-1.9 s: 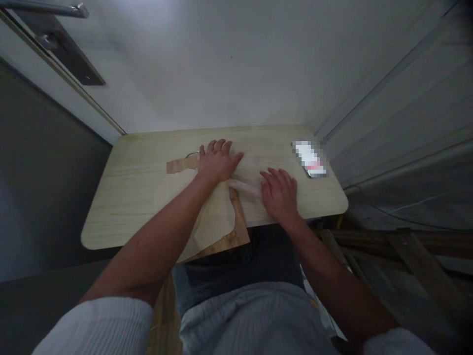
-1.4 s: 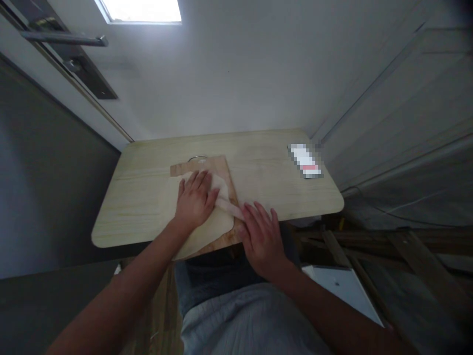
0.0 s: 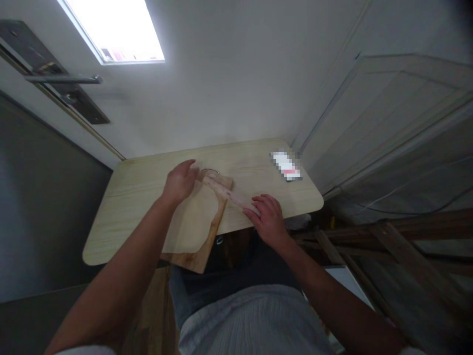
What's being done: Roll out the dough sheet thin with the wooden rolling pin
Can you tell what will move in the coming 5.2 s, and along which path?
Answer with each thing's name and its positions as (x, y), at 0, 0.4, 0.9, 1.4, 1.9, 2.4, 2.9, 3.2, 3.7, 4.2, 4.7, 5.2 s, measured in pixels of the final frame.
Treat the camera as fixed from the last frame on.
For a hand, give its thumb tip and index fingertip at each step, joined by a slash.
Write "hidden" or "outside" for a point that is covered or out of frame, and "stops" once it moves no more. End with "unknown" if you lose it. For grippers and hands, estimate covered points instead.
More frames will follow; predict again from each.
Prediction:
wooden rolling pin: (228, 194) (229, 196) (218, 198) (210, 203) (211, 215) (217, 206) (220, 204) (222, 203) (219, 204) (219, 207) (223, 210) (223, 207)
left hand: (197, 169)/(196, 162) (198, 193)/(190, 178) (200, 208)/(194, 190) (176, 201)/(179, 194) (198, 192)/(199, 179) (209, 179)/(209, 169) (209, 177)/(207, 167) (210, 175)/(210, 167) (209, 176)/(208, 169) (204, 174)/(205, 172) (211, 189)/(209, 175) (215, 186)/(213, 173)
right hand: (245, 211)/(249, 207) (242, 213)/(246, 209) (235, 213)/(240, 209) (230, 221)/(234, 216) (224, 226)/(229, 220) (232, 211)/(235, 207) (235, 204)/(237, 198) (238, 203)/(237, 200) (231, 217)/(231, 200) (237, 222)/(238, 213) stops

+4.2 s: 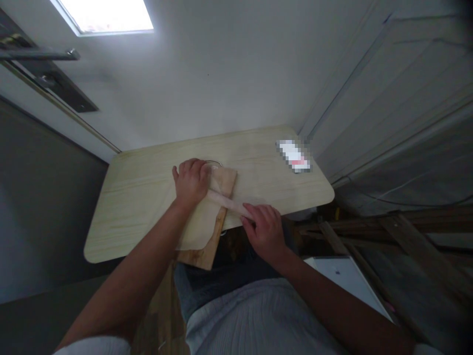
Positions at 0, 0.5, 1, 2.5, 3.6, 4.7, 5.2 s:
wooden rolling pin: (223, 201) (227, 204) (228, 202) (217, 214) (218, 216) (228, 211) (210, 192)
left hand: (206, 166)/(207, 164) (213, 182)/(211, 167) (219, 179)/(216, 165) (203, 199)/(199, 180) (200, 210)/(194, 190) (217, 215)/(205, 194) (193, 188)/(186, 178)
right hand: (243, 217)/(243, 207) (241, 219)/(243, 211) (243, 217)/(243, 208) (232, 236)/(232, 219) (231, 236)/(232, 224) (242, 202)/(252, 202) (222, 168)/(229, 166)

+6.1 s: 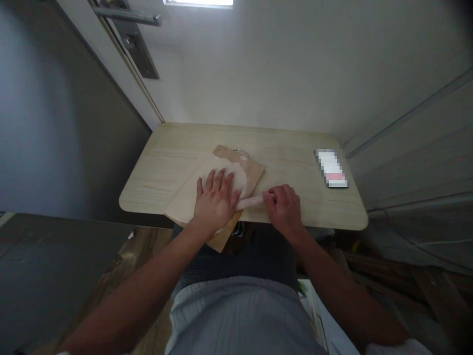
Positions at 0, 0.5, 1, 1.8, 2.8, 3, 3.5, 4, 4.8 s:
wooden rolling pin: (248, 202) (243, 189) (254, 208) (226, 209) (233, 223) (238, 222) (256, 190) (259, 190) (208, 203)
pale dough sheet: (208, 193) (209, 196) (208, 196) (209, 196) (208, 195) (209, 197) (221, 195) (220, 196) (217, 186)
wooden cutting board: (222, 195) (221, 197) (221, 197) (221, 197) (221, 197) (221, 197) (229, 188) stops
left hand: (238, 190)/(232, 173) (230, 174)/(224, 162) (252, 211)/(242, 188) (215, 186)/(208, 173) (216, 204)/(217, 199) (176, 213)/(178, 217) (213, 232)/(218, 239) (200, 213)/(201, 211) (203, 205)/(198, 183)
right hand: (265, 193)/(268, 196) (261, 171)/(263, 173) (272, 195)/(275, 199) (248, 192)/(259, 197) (246, 226)/(259, 223) (256, 232)/(267, 236) (262, 219)/(268, 226) (262, 217)/(268, 225) (241, 216)/(238, 212)

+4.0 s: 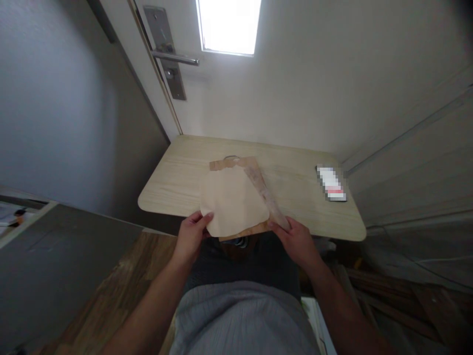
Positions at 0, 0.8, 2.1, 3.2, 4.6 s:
wooden rolling pin: (268, 197) (222, 206) (263, 135) (243, 143) (253, 139)
pale dough sheet: (233, 201) (231, 191) (236, 157) (233, 192) (240, 187)
left hand: (216, 214)/(215, 213) (221, 206)/(215, 188) (214, 135)/(211, 139) (214, 163)/(213, 168) (248, 178)/(245, 165)
right hand: (271, 222)/(276, 230) (251, 220)/(249, 216) (267, 149)/(273, 157) (250, 163)/(254, 164) (263, 160)/(263, 159)

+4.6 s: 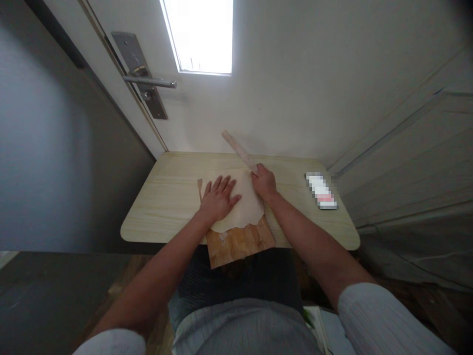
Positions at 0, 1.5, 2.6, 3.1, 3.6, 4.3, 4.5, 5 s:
wooden rolling pin: (241, 153) (258, 164) (259, 167) (261, 168) (264, 169) (253, 227) stops
pale dough sheet: (232, 202) (234, 201) (247, 213) (244, 213) (243, 213) (241, 216) (241, 216) (240, 220)
left hand: (238, 195)/(235, 180) (206, 180)/(206, 179) (214, 222)/(211, 223) (207, 218)/(205, 220) (203, 216)/(201, 214) (248, 243)/(242, 235) (254, 248)/(240, 232) (215, 248)/(207, 220)
right hand: (253, 173)/(252, 171) (261, 190)/(261, 184) (269, 188)/(266, 182) (269, 189)/(269, 185) (276, 190)/(274, 186) (265, 221)/(267, 206) (267, 222)/(269, 208) (271, 236)/(274, 228)

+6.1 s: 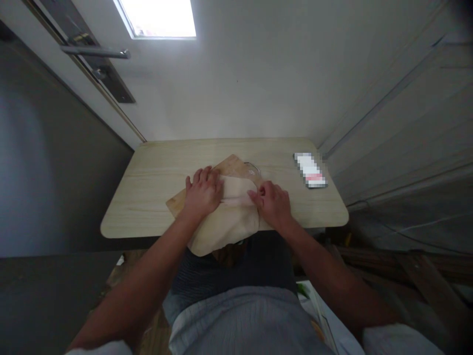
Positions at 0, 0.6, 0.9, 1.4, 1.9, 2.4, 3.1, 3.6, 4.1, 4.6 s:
wooden rolling pin: (235, 200) (239, 212) (239, 197) (241, 212) (243, 196) (242, 200) (242, 200) (238, 204) (235, 197) (244, 189)
left hand: (222, 183)/(220, 171) (225, 200)/(222, 185) (225, 177)/(223, 167) (229, 197)/(226, 182) (228, 171)/(225, 161) (228, 177)/(221, 164) (231, 182)/(224, 170) (218, 195)/(216, 188) (214, 215)/(215, 209) (246, 191)/(237, 176)
right hand: (249, 192)/(259, 193) (263, 208)/(264, 207) (262, 184)/(261, 174) (265, 209)/(265, 195) (265, 184)/(263, 172) (264, 186)/(264, 173) (264, 189)/(264, 177) (258, 211)/(260, 200) (259, 192)/(256, 183) (257, 177)/(256, 169)

